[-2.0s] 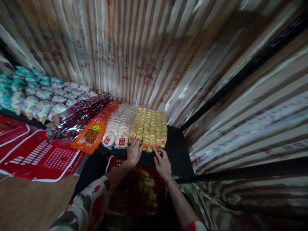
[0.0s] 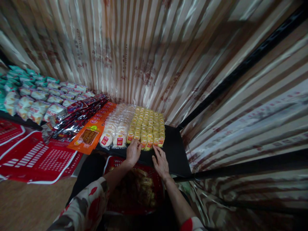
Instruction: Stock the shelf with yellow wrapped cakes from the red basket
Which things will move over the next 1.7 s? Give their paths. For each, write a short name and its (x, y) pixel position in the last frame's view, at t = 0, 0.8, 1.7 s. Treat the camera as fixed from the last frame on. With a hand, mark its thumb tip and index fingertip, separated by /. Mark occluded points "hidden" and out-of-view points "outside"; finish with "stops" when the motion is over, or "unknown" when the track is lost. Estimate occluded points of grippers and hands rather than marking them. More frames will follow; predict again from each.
left hand: (140, 145)/(140, 146) (136, 149)/(139, 142) (132, 144)/(134, 137)

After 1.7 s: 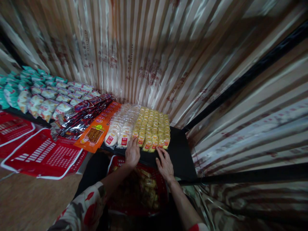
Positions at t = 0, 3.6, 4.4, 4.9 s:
yellow wrapped cake: hidden hidden (132, 179) (147, 174)
left hand: (137, 145)/(138, 138) (120, 178)/(120, 176) (130, 182)/(130, 177) (141, 172)/(141, 173)
right hand: (158, 158)/(157, 147) (122, 180)/(118, 176) (134, 177)/(132, 177) (150, 168)/(146, 171)

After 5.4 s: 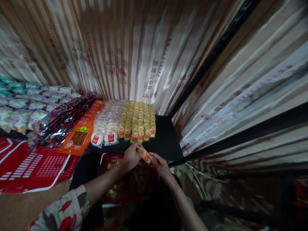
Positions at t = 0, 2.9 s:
yellow wrapped cake: (144, 154) (152, 110)
right hand: (150, 157)/(147, 154) (163, 141)/(161, 136)

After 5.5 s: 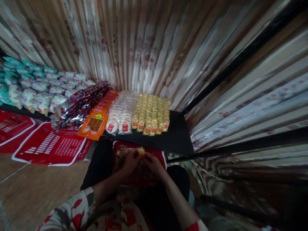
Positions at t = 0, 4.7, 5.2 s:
yellow wrapped cake: (141, 152) (174, 108) (174, 108)

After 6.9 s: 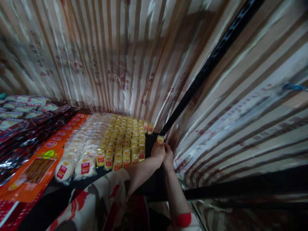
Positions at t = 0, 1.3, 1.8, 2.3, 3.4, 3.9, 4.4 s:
yellow wrapped cake: (160, 140) (156, 128) stops
left hand: (164, 146)/(164, 143) (158, 132)/(158, 131) unknown

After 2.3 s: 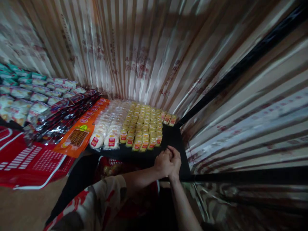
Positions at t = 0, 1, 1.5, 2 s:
left hand: (171, 163)/(174, 160) (125, 172)/(127, 171) (126, 172)/(125, 173) (127, 178)/(128, 171)
right hand: (169, 154)/(168, 148) (125, 172)/(125, 172) (127, 176)/(124, 174) (134, 181)/(132, 176)

